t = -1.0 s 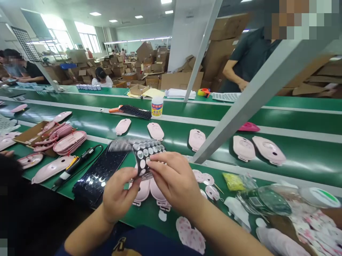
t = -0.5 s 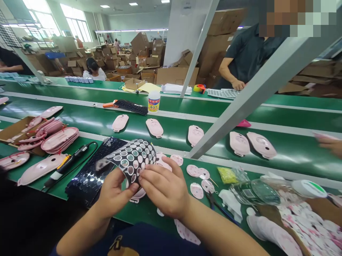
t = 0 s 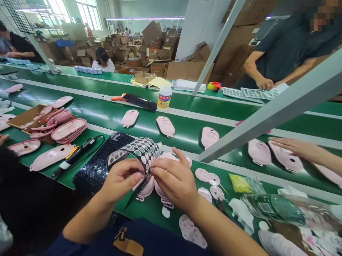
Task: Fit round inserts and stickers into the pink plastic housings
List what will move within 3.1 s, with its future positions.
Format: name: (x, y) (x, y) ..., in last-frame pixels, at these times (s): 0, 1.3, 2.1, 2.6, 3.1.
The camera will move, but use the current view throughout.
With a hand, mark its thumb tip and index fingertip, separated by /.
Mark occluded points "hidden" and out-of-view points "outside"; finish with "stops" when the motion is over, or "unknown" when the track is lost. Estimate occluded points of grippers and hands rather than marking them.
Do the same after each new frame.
black sheet of round stickers: (136, 154) (140, 151) (137, 167) (113, 153) (115, 152)
left hand: (141, 174)/(145, 172) (156, 189)/(161, 172) (113, 157)/(115, 156) (105, 153)/(103, 158) (106, 157)/(104, 156)
right hand: (158, 171)/(152, 173) (163, 171)/(155, 174) (170, 176)/(165, 183) (176, 112)/(178, 113) (176, 119)/(179, 121)

